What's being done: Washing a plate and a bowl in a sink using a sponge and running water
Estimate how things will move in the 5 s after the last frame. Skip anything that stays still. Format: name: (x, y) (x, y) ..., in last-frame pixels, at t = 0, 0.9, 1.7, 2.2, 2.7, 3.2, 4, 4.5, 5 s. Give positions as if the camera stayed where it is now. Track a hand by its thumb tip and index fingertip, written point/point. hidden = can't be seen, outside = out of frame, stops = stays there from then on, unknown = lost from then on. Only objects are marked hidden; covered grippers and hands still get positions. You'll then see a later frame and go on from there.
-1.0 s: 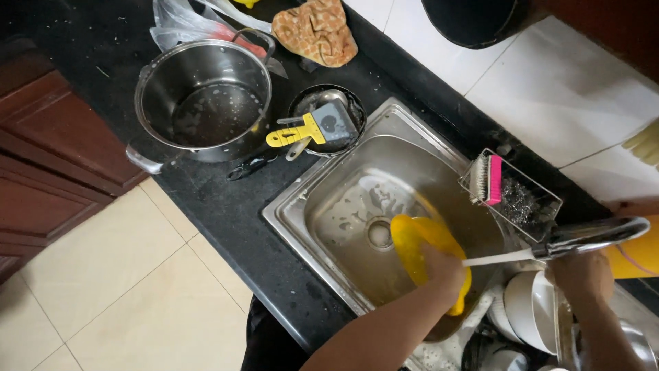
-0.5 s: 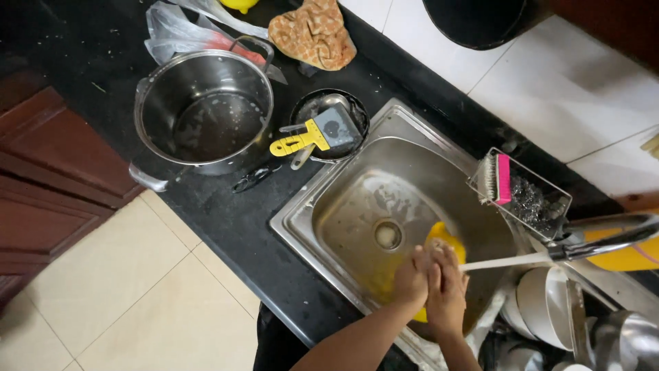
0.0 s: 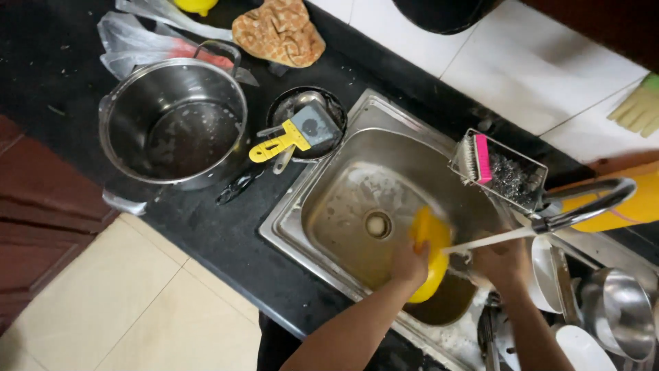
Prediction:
yellow plastic bowl: (428, 255) (425, 237) (393, 211) (400, 211) (437, 229) (412, 198) (415, 180) (422, 203) (409, 204)
left hand: (433, 244)/(425, 252) (420, 215)/(404, 233) (365, 190)/(379, 201) (368, 180)/(382, 190) (430, 183)/(425, 195) (430, 188)/(429, 200) (392, 224)/(392, 167) (392, 224)/(378, 179) (376, 221)/(362, 198)
right hand: (478, 241)/(484, 241) (457, 194)/(451, 194) (420, 210)/(424, 203) (436, 209)/(436, 201) (456, 184)/(459, 196) (449, 225)/(476, 220) (413, 178)/(416, 183) (385, 208)/(384, 208) (413, 199)/(416, 190)

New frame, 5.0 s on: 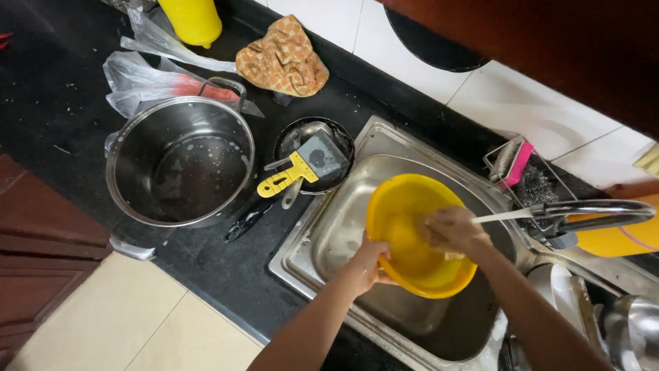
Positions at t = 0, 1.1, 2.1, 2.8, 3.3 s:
yellow plastic bowl: (421, 236) (440, 245) (443, 251) (416, 233) (431, 229)
small worn beige sponge: (445, 245) (421, 229) (436, 229) (399, 237) (439, 239)
left hand: (390, 257)/(373, 229) (411, 260)/(413, 247) (409, 272)/(403, 229) (389, 250)/(367, 227) (421, 245)/(397, 208)
right hand: (425, 231)/(428, 220) (419, 233)/(418, 223) (434, 223)/(434, 228) (391, 253)/(387, 257) (425, 247)/(435, 233)

